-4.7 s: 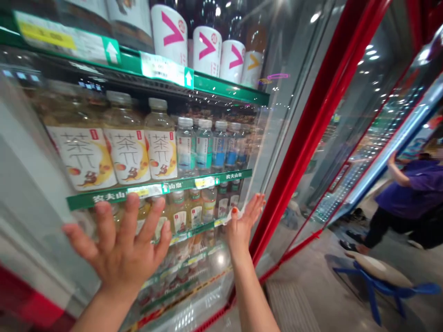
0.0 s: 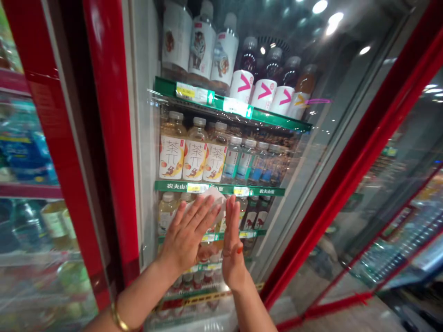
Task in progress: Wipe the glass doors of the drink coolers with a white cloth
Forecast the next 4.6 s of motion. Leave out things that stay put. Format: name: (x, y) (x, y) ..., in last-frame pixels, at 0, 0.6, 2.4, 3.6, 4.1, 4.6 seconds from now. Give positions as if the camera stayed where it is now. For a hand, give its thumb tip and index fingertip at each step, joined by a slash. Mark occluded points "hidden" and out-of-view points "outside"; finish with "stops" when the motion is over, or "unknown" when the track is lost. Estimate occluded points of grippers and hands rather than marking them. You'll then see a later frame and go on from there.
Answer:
white cloth: (209, 201) (186, 210) hidden (248, 219) (251, 197) (253, 182)
left hand: (217, 247)/(218, 210) (200, 213)/(192, 192) unknown
right hand: (231, 245)/(237, 204) (265, 213)/(279, 199) (258, 214)/(280, 197) (291, 232)/(313, 212) (285, 239)/(311, 222) (295, 247)/(324, 230)

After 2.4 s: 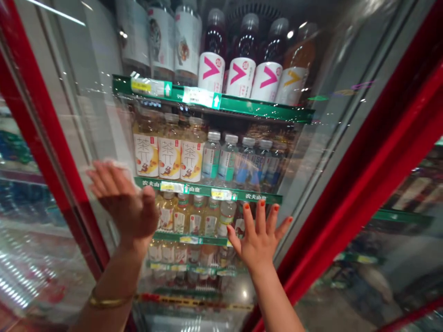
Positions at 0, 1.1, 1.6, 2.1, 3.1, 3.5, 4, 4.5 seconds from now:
white cloth: hidden (205, 228) (206, 202) (209, 185) (157, 191) (107, 202) (119, 174) (150, 178)
right hand: (228, 223)/(246, 206) (255, 254)/(283, 233) (253, 262)/(286, 246) (265, 275)/(300, 263) (244, 230)/(247, 215) stops

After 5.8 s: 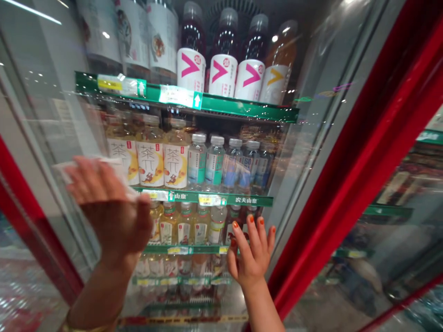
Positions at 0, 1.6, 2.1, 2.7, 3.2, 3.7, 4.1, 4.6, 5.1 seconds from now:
white cloth: (100, 175) (206, 248) (215, 248) (237, 194) (246, 192) (162, 159) (148, 135) (151, 151) (153, 133)
left hand: (153, 204)/(107, 174) (221, 253)/(245, 238) (221, 268)/(242, 257) (138, 248)/(120, 223) (135, 222)/(110, 201) (134, 220)/(108, 200) (131, 221)/(103, 201) unknown
right hand: (236, 242)/(235, 225) (240, 285)/(289, 260) (272, 289)/(294, 268) (207, 205)/(242, 183) (214, 208)/(246, 195) (154, 191)/(151, 153) (122, 171)/(127, 118) (125, 202)/(118, 150) (137, 175)/(115, 131)

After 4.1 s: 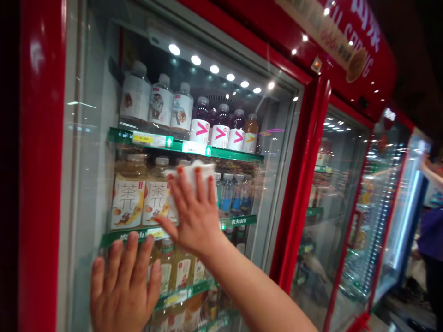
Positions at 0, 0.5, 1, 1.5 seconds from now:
white cloth: (194, 179) (190, 190) (197, 177) (226, 151)
right hand: (168, 209)/(182, 169) (174, 235)/(172, 192) (184, 210)/(174, 179) (208, 166)/(212, 134)

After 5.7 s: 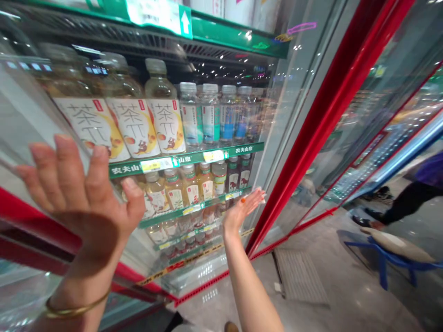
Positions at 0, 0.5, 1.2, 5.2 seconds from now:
white cloth: (255, 198) (247, 170) (168, 178) (173, 188)
left hand: (138, 191)/(97, 153) (132, 184)/(97, 152) (154, 232)/(122, 231) unknown
right hand: (232, 206)/(247, 190) (221, 183)/(238, 163) (157, 202)/(123, 194) (187, 205)/(177, 190)

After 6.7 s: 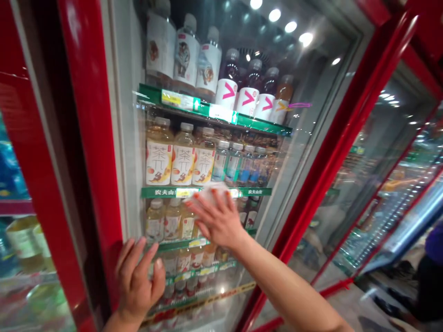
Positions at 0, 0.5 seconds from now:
white cloth: (213, 196) (252, 200)
left hand: (160, 253)/(155, 243) (168, 246)/(158, 230)
right hand: (204, 218)/(195, 203) (231, 218)/(237, 202)

